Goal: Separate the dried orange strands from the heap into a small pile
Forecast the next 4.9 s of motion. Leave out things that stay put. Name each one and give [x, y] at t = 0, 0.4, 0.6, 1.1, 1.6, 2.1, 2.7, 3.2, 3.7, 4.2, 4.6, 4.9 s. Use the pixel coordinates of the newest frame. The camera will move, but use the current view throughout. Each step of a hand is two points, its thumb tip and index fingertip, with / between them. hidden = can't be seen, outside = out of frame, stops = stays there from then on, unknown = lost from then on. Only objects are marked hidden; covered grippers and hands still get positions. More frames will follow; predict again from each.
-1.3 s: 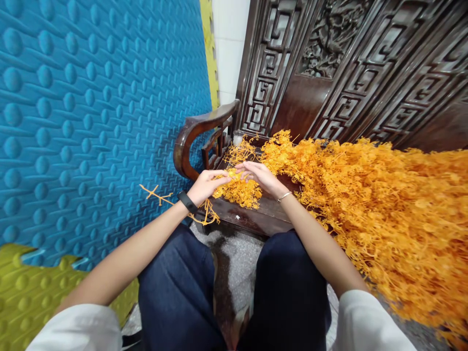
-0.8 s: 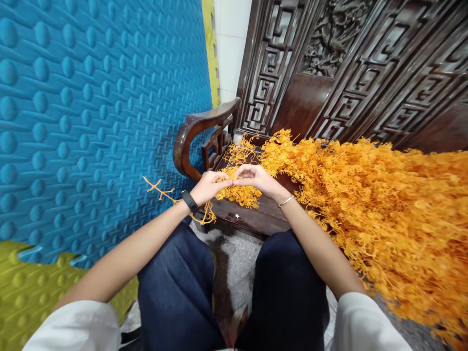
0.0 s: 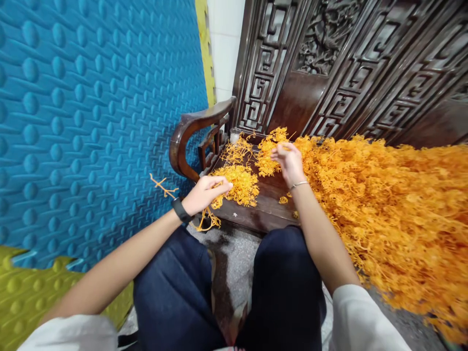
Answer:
bare orange branching stem: [196, 209] [204, 202] [207, 202] [218, 198] [213, 200] [215, 206] [210, 207] [207, 199] [209, 196] [201, 188] [193, 192] [192, 195]
left hand: [233, 183]/[226, 195] [227, 175]/[230, 177] [225, 178]/[230, 174] [230, 178]/[230, 169] [231, 176]/[223, 174] [233, 181]/[229, 183] [226, 180]/[221, 181] [216, 180]/[213, 172] [216, 185]/[214, 169] [206, 172]/[204, 160] [193, 179]/[200, 164] [192, 182]/[200, 168]
right hand: [272, 151]/[275, 151] [251, 167]/[252, 164] [247, 171]/[247, 169] [244, 165]/[243, 167] [231, 176]/[231, 175] [229, 175]/[235, 176] [266, 154]/[269, 156] [239, 175]/[242, 173] [223, 178]/[220, 175] [221, 173]/[218, 178] [200, 212]/[195, 208] [208, 209]/[202, 203]

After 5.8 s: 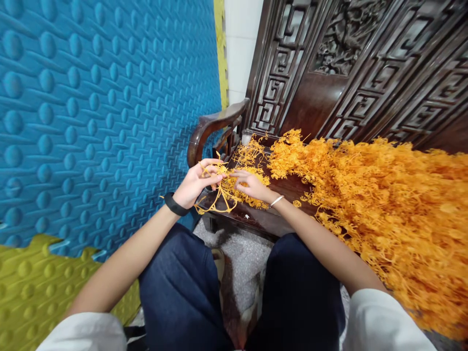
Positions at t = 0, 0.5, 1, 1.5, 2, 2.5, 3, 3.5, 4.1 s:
bare orange branching stem: [216, 192] [214, 196] [214, 196] [214, 197] [205, 194] [215, 192] [222, 190] [224, 181] [253, 149]
left hand: [227, 178]/[224, 164] [243, 182]/[235, 173] [245, 182]/[238, 185] [244, 180]/[238, 186] [227, 174]/[222, 178] [232, 173]/[226, 177] [233, 170]/[229, 173] [228, 164]/[221, 165] [240, 182]/[235, 172]
right hand: [235, 185]/[234, 191] [238, 180]/[245, 178] [245, 177]/[247, 171] [241, 181]/[250, 169] [269, 162]/[276, 158] [246, 174]/[246, 171] [238, 171]/[238, 174] [239, 193]/[236, 189] [263, 154]/[254, 162]

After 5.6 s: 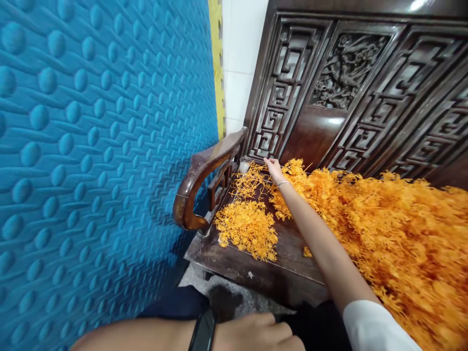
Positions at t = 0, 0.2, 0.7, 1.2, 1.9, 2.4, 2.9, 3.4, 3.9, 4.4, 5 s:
leafy orange branch: hidden hidden hidden hidden hidden hidden [349, 283] [332, 263] [375, 237] [315, 264] [309, 264]
small orange tuft: [307, 252] [307, 252] [307, 252] [307, 252] [289, 233] [293, 223] hidden hidden hidden hidden hidden
left hand: outside outside [258, 337]/[254, 327] [266, 331]/[266, 316] [251, 340]/[251, 322] [271, 260]/[271, 251] [270, 241]/[270, 232] [271, 239]/[271, 228] [281, 242]/[277, 219] unknown
right hand: [265, 157]/[266, 159] [280, 153]/[279, 152] [309, 210]/[306, 211] [304, 248]/[305, 225] [287, 233]/[284, 233] [296, 222]/[287, 214] [334, 280]/[325, 269] [313, 238]/[311, 233] [378, 195]/[374, 176] [292, 228]/[297, 226] [323, 233]/[299, 214]

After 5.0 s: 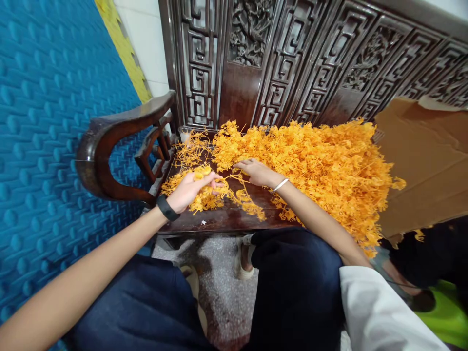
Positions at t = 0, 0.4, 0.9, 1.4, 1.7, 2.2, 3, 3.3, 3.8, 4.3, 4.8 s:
leafy orange branch: [228, 192] [228, 196] [227, 200] [195, 224] [189, 202] [185, 219] [215, 210] [225, 214] [218, 207] [211, 211] [201, 222]
left hand: [218, 173]/[214, 188] [222, 188]/[219, 198] [226, 198]/[227, 205] [185, 181]/[192, 208] [190, 185]/[195, 202] [189, 196]/[194, 210] [228, 207]/[229, 211] [241, 206]/[232, 218] [228, 201]/[222, 211] [219, 207]/[211, 217] [207, 219]/[196, 228]
right hand: [250, 175]/[233, 167] [242, 176]/[240, 172] [246, 179]/[245, 168] [253, 174]/[257, 171] [253, 176]/[255, 171] [262, 194]/[257, 183] [216, 156]/[216, 144] [222, 161]/[219, 149] [239, 164]/[235, 152] [225, 163]/[219, 154] [199, 159]/[197, 153]

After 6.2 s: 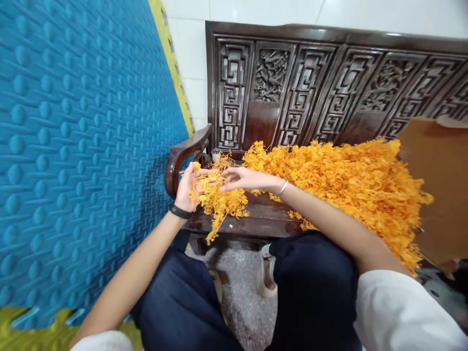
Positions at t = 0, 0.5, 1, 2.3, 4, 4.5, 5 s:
leafy orange branch: [216, 198] [244, 136] [206, 176] [220, 212] [213, 216] [215, 220] [233, 243]
left hand: [195, 162]/[212, 174] [173, 156]/[212, 159] [169, 159]/[210, 163] [233, 187]/[231, 174] [224, 199]/[219, 206] [228, 197]/[223, 203] [245, 238]/[245, 241]
right hand: [221, 187]/[219, 181] [257, 145]/[254, 143] [235, 172]/[229, 176] [233, 171]/[233, 172] [222, 199]/[217, 192] [216, 189]/[212, 193] [188, 228]/[185, 231]

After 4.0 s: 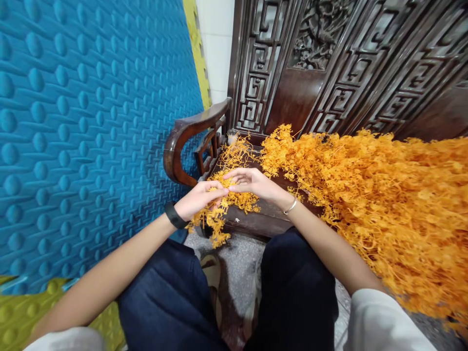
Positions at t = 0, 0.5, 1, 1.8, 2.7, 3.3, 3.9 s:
leafy orange branch: [215, 211] [218, 215] [234, 252] [209, 244] [206, 223] [209, 211] [215, 214]
left hand: [232, 192]/[225, 199] [237, 190]/[230, 196] [251, 250]/[249, 252] [224, 211]/[218, 215] [224, 201]/[217, 203] [230, 184]/[225, 189] [234, 181]/[235, 183]
right hand: [230, 191]/[224, 181] [223, 178]/[220, 181] [191, 214]/[187, 216] [226, 171]/[223, 168] [225, 173]/[227, 162] [223, 182]/[223, 184] [230, 170]/[238, 174]

